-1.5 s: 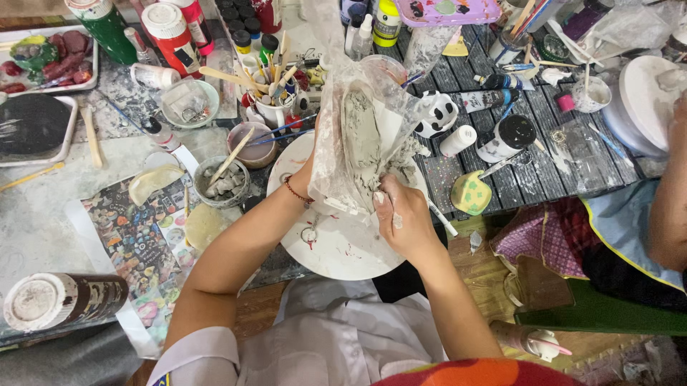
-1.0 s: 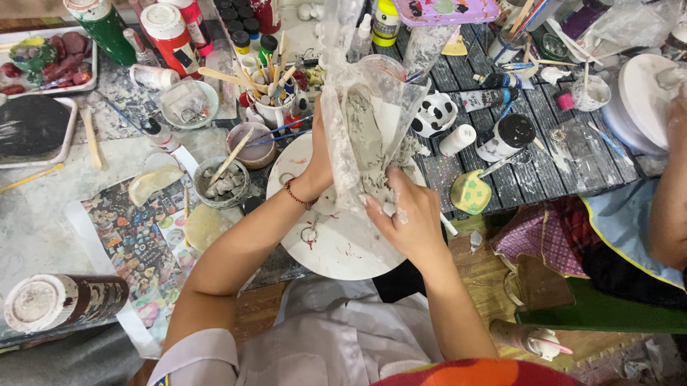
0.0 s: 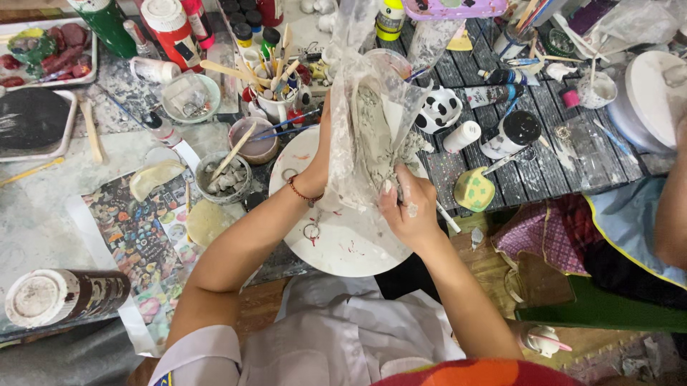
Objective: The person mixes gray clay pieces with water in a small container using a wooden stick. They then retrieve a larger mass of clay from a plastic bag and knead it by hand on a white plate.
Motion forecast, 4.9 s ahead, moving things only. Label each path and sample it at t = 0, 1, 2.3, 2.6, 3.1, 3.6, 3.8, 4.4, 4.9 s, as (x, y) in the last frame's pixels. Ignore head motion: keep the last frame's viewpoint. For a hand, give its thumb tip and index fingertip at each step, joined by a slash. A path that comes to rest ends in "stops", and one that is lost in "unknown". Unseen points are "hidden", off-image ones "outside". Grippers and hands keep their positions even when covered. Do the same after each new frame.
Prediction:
clear plastic bag of gray clay: (368, 129) (362, 120) (355, 120) (347, 114) (346, 89) (210, 2) outside outside (10, 1)
lump of gray clay: hidden (404, 186) (416, 172) (399, 171) (386, 177) stops
left hand: (358, 105)/(359, 84) (360, 96)/(358, 72) (347, 97)/(320, 58) (336, 97)/(299, 54) (324, 86)/(301, 41) outside outside outside outside
right hand: (384, 186)/(391, 166) (384, 191)/(400, 172) (407, 167)/(406, 168) (400, 175)/(405, 157) (372, 179)/(373, 147) (244, 70)/(243, 2) outside outside outside

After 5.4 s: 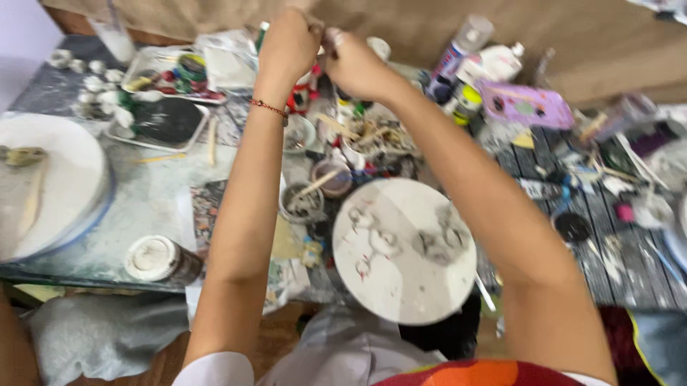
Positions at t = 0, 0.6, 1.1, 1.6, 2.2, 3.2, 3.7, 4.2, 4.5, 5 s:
lump of gray clay: (438, 242) (438, 242) (448, 239) (449, 239) (441, 244) (440, 269) (471, 260) (489, 256) (493, 256) (500, 256)
round white turntable plate: (405, 251) (405, 251) (405, 251) (405, 251) (405, 251) (414, 247) (422, 243) stops
left hand: (318, 21)/(318, 27) (435, 221)/(435, 219) (424, 234)/(422, 226) (438, 237)/(438, 224) (420, 224)/(424, 218) (477, 227)/(475, 222) (496, 258)/(478, 251) (498, 242)/(495, 247) (504, 246)/(505, 242) (509, 252)/(514, 252)
right hand: (328, 59)/(313, 45) (476, 246)/(479, 231) (455, 254)/(477, 239) (473, 254)/(479, 242) (474, 249)/(475, 238) (465, 277)/(493, 275) (492, 281)/(521, 285) (502, 261)/(506, 247) (496, 266)/(508, 248) (526, 273)/(527, 255)

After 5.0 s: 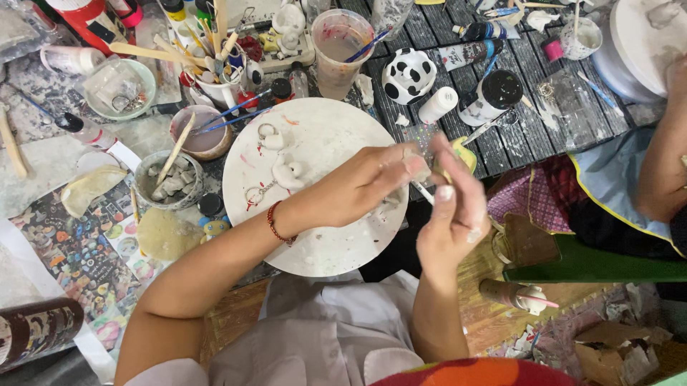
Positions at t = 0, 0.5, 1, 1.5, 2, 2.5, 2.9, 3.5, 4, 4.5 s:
lump of gray clay: (416, 166) (392, 174) (391, 176) (414, 166) (414, 169) (414, 164) (420, 177) (415, 159) (418, 158) (425, 156)
left hand: (415, 169)/(426, 162) (396, 166)/(378, 163) (394, 151)/(378, 159) (415, 172)/(410, 154) (418, 181)/(420, 157) (411, 169)/(417, 143) (415, 192)/(424, 163) (402, 148)/(417, 154) (400, 160)/(418, 150) (414, 166)/(421, 150)
right hand: (444, 183)/(443, 159) (393, 205)/(401, 193) (404, 197)/(411, 187) (420, 178)/(421, 175) (423, 180)/(420, 179) (429, 174)/(413, 165) (431, 186)/(419, 184) (461, 173)/(436, 177) (430, 170)/(434, 138) (424, 167)/(453, 162)

